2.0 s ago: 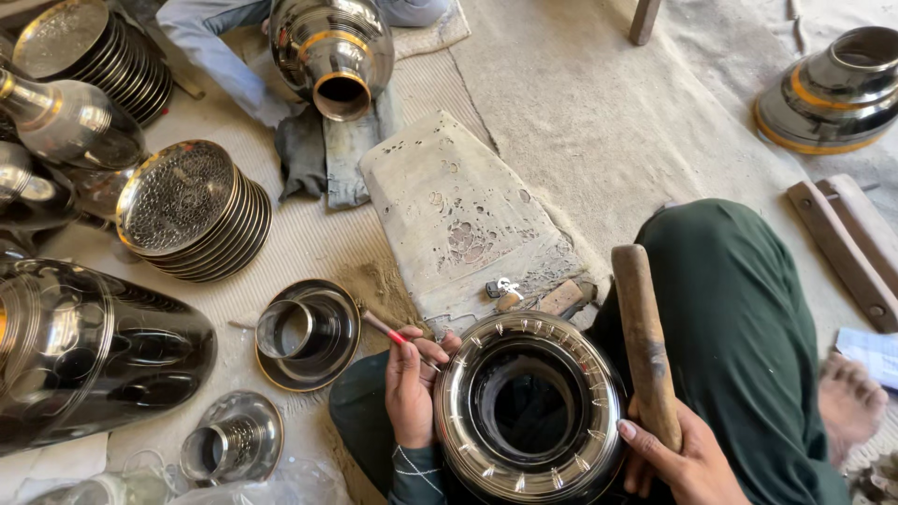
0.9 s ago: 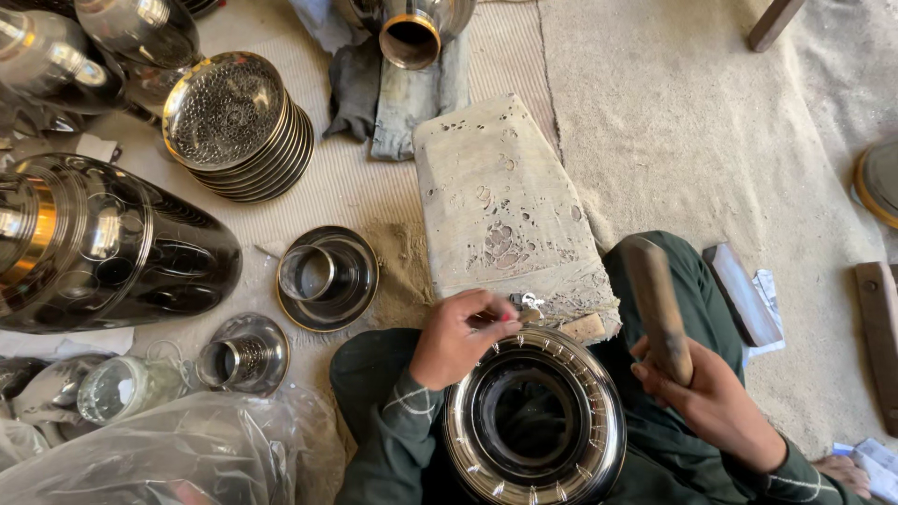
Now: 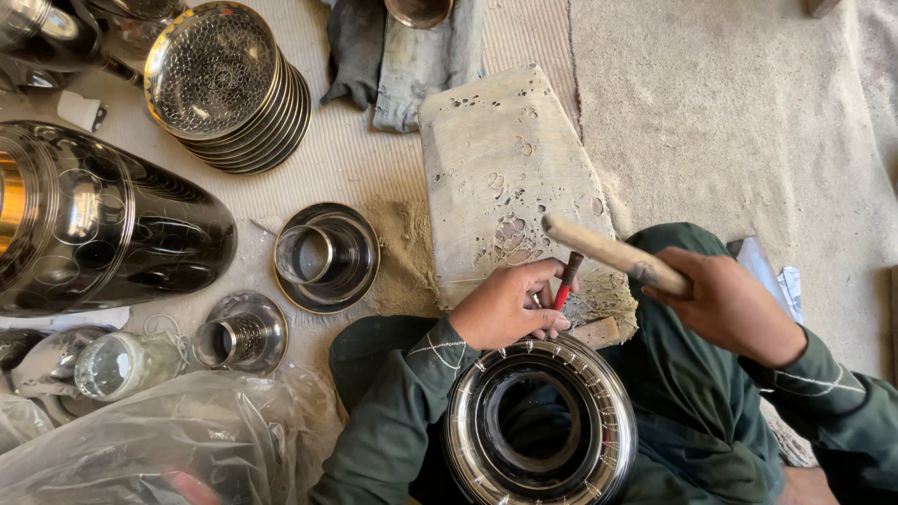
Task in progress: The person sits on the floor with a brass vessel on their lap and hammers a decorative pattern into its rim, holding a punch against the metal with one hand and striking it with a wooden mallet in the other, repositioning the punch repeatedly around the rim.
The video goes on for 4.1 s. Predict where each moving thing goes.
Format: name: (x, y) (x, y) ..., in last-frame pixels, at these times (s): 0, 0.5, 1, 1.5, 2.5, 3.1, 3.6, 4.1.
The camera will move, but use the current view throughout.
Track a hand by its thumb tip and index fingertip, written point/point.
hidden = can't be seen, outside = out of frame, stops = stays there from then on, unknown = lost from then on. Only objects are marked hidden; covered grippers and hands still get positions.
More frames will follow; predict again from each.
wooden mallet stick: (626, 260) (633, 259) (629, 259) (626, 281) (678, 286) (665, 273) (682, 268) (654, 284)
metal punch with red band: (563, 293) (558, 294) (555, 304) (556, 320) (565, 295) (576, 303) (573, 305) (569, 308)
left hand: (566, 322)/(575, 288) (566, 321)/(557, 297) (565, 327)/(561, 288) (566, 339)/(564, 306) (565, 325)/(581, 284) (574, 331)/(592, 280) (571, 330)/(589, 290) (573, 335)/(585, 286)
right hand: (639, 296)/(651, 283) (647, 283)/(652, 270) (653, 288)/(656, 275) (659, 293)/(668, 280) (657, 314)/(670, 303) (654, 309)/(660, 297) (658, 311)/(667, 305) (657, 309)/(659, 290)

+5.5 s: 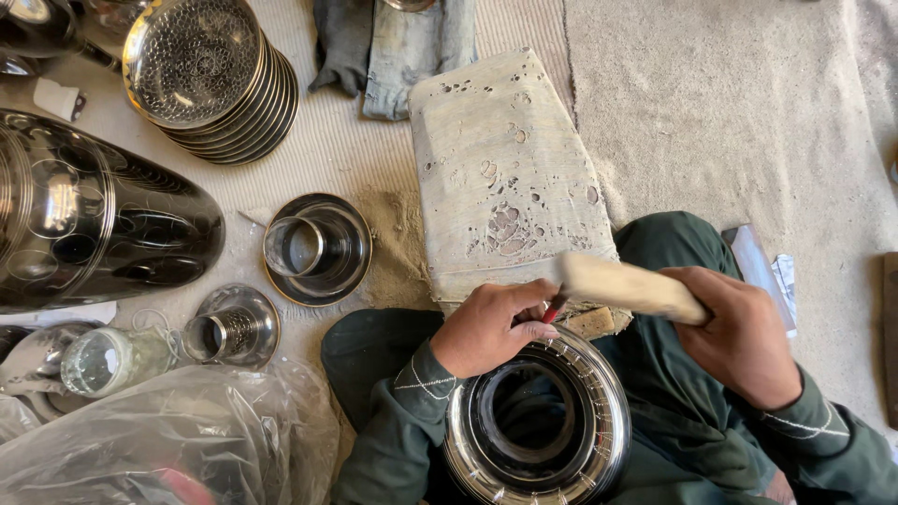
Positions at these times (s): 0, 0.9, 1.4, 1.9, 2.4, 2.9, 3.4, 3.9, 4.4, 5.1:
wooden mallet stick: (638, 290) (659, 287) (656, 303) (612, 238) (562, 202) (565, 230) (567, 209) (572, 200) (579, 212) (580, 241)
metal punch with red band: (550, 313) (546, 320) (555, 337) (520, 290) (519, 285) (524, 289) (527, 291) (529, 296) (531, 300) (533, 306)
left hand: (558, 336)/(569, 289) (555, 340)/(560, 299) (552, 345)/(557, 325) (541, 307)/(522, 283) (539, 302)/(520, 281) (544, 305)/(527, 282) (544, 308)/(530, 285) (547, 313)/(530, 293) (550, 317)/(535, 298) (551, 325)/(537, 305)
right hand: (659, 306)/(653, 278) (659, 313)/(652, 281) (653, 319)/(647, 287) (627, 277)/(631, 258) (602, 232)/(596, 218) (591, 236)/(587, 221) (603, 232)/(600, 219) (608, 233)/(602, 217) (613, 246)/(606, 228) (640, 259)/(618, 233)

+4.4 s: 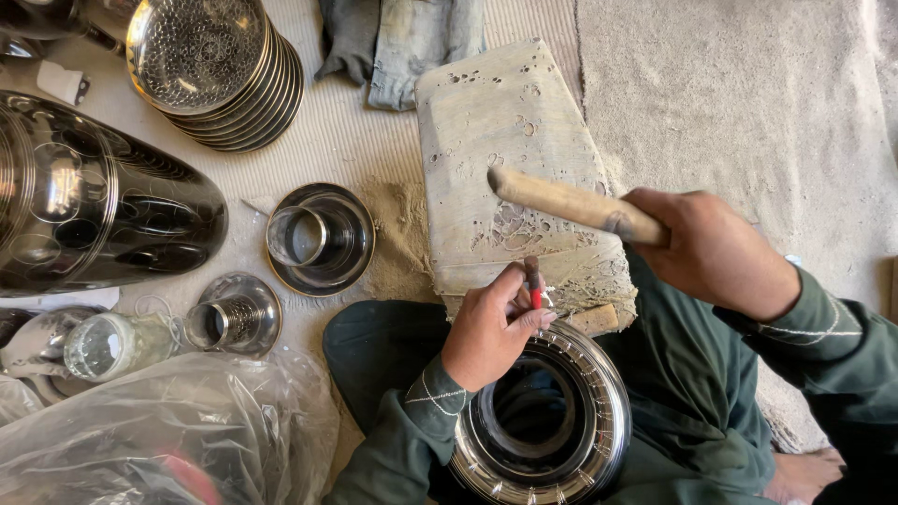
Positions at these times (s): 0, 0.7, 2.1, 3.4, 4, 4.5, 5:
wooden mallet stick: (585, 208) (586, 238) (584, 301) (600, 231) (594, 218) (586, 254) (595, 243)
metal punch with red band: (535, 296) (536, 302) hidden (512, 279) (506, 282) (506, 291) (504, 293)
left hand: (553, 313)/(538, 294) (554, 321)/(540, 301) (555, 340)/(546, 315) (524, 306)/(520, 277) (521, 304)/(514, 280) (522, 306)/(509, 288) (521, 308)/(504, 295)
right hand: (619, 244)/(612, 225) (645, 257)/(625, 230) (655, 294)/(627, 264) (644, 285)/(636, 250) (641, 267)/(634, 233) (641, 288)/(635, 249) (642, 292)/(642, 253)

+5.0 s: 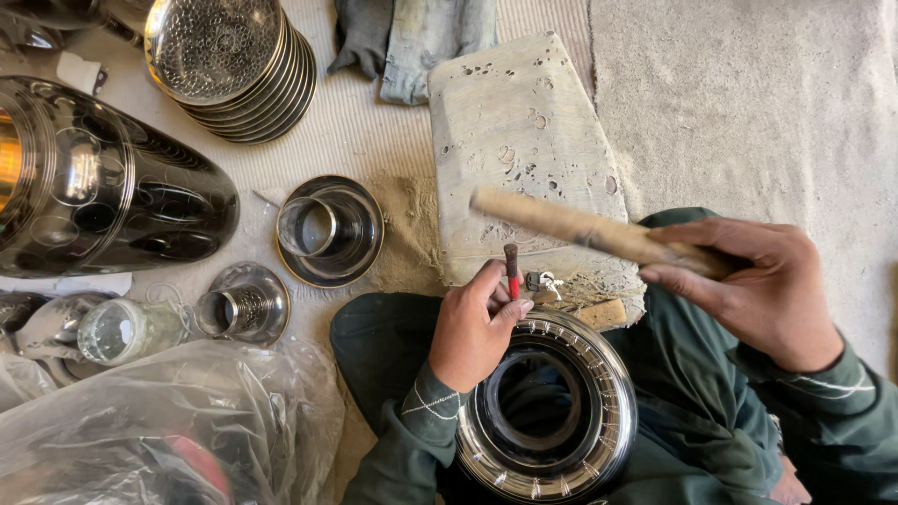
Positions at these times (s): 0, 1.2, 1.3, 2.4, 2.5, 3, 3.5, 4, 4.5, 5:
wooden mallet stick: (606, 236) (595, 292) (599, 285) (622, 251) (619, 245) (612, 248) (612, 254) (619, 253) (634, 234) (610, 268)
metal punch with red band: (514, 285) (522, 311) (525, 311) (514, 280) (516, 272) (530, 272) (530, 273) (529, 277) (525, 277) (527, 286)
left hand: (530, 300)/(513, 286) (532, 320)/(524, 304) (533, 323)/(524, 310) (527, 299)/(519, 268) (529, 297)/(527, 262) (536, 298)/(541, 259) (534, 301)/(539, 256) (534, 302)/(529, 266) (532, 304)/(526, 269) (535, 309)/(529, 282)
right hand: (652, 285)/(652, 247) (646, 338)/(658, 295) (648, 341)/(659, 299) (673, 307)/(689, 266) (665, 298)/(675, 261) (663, 284)/(667, 254) (659, 295)/(661, 265) (667, 294)/(673, 263) (672, 290)/(680, 259) (669, 302)/(681, 269)

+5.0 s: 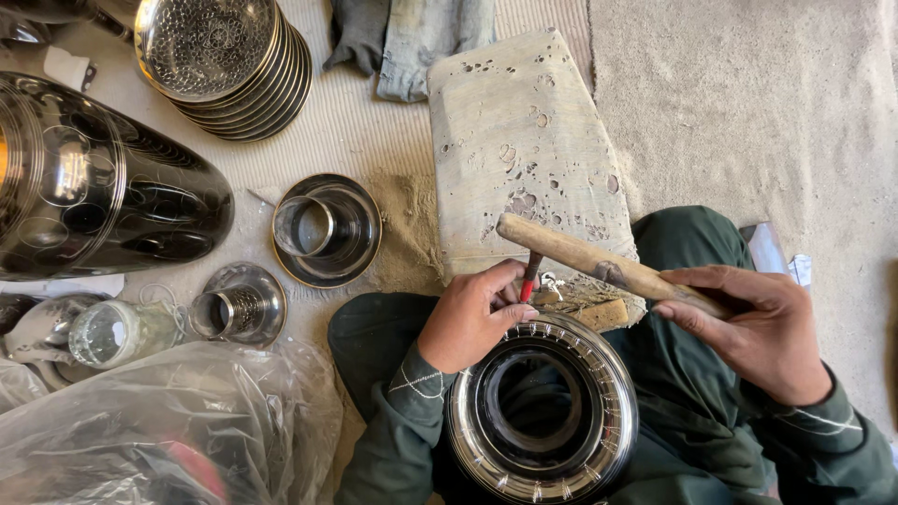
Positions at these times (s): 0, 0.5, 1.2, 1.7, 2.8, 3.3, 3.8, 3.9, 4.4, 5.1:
wooden mallet stick: (612, 269) (622, 266) (628, 273) (619, 287) (596, 237) (538, 187) (536, 221) (531, 200) (543, 226) (558, 228)
metal punch with red band: (528, 288) (527, 294) (524, 303) (523, 311) (497, 281) (493, 278) (493, 281) stops
left hand: (536, 310)/(530, 284) (535, 316)/(528, 286) (534, 320)/(527, 290) (533, 325)/(524, 301) (520, 301)/(498, 274) (519, 295)/(493, 279) (520, 300)/(492, 282) (522, 300)/(494, 282) (522, 296)/(502, 280) (524, 300)/(504, 284)
right hand: (672, 303)/(683, 270) (671, 313)/(684, 279) (676, 330)/(695, 293) (667, 335)/(688, 298) (653, 285)/(663, 251) (599, 218)/(596, 191) (590, 228)/(582, 208) (589, 227)/(584, 202) (595, 229)/(594, 205) (615, 249)/(611, 218)

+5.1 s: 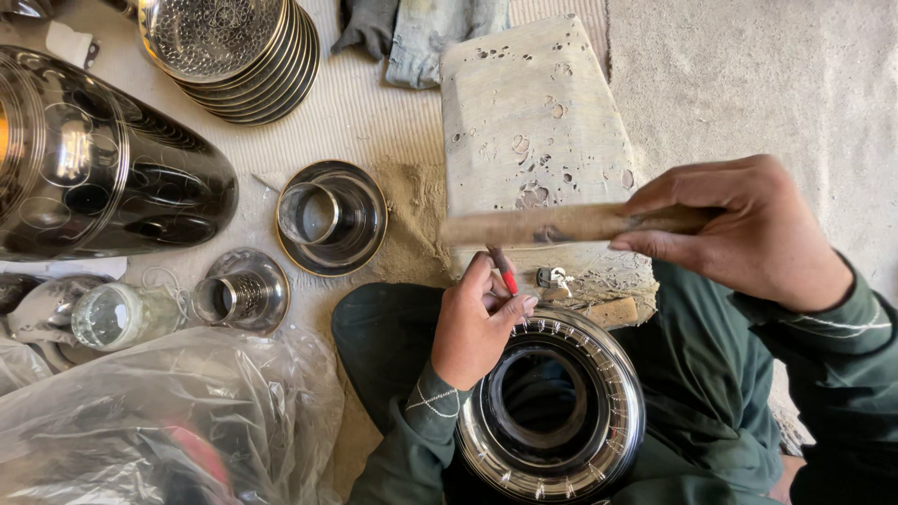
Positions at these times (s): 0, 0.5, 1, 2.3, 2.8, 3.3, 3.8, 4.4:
wooden mallet stick: (572, 224) (573, 190) (567, 211) (571, 241) (582, 247) (591, 280) (595, 290) (598, 295)
metal punch with red band: (508, 279) (507, 281) (509, 281) (512, 294) (514, 297) (517, 301) (521, 307) (529, 314)
left hand: (533, 296)/(513, 279) (531, 298)/(510, 279) (534, 299)/(510, 282) (534, 308)/(516, 294) (534, 312)/(518, 298) (536, 311)/(519, 297) (539, 319)/(520, 313) (542, 325)/(531, 309)
right hand: (630, 248)/(627, 215) (637, 227)/(644, 202) (620, 244)/(627, 211) (633, 292)/(643, 256) (645, 302)/(657, 266) (650, 317)/(665, 282) (649, 335)/(666, 295) (658, 344)/(686, 306)

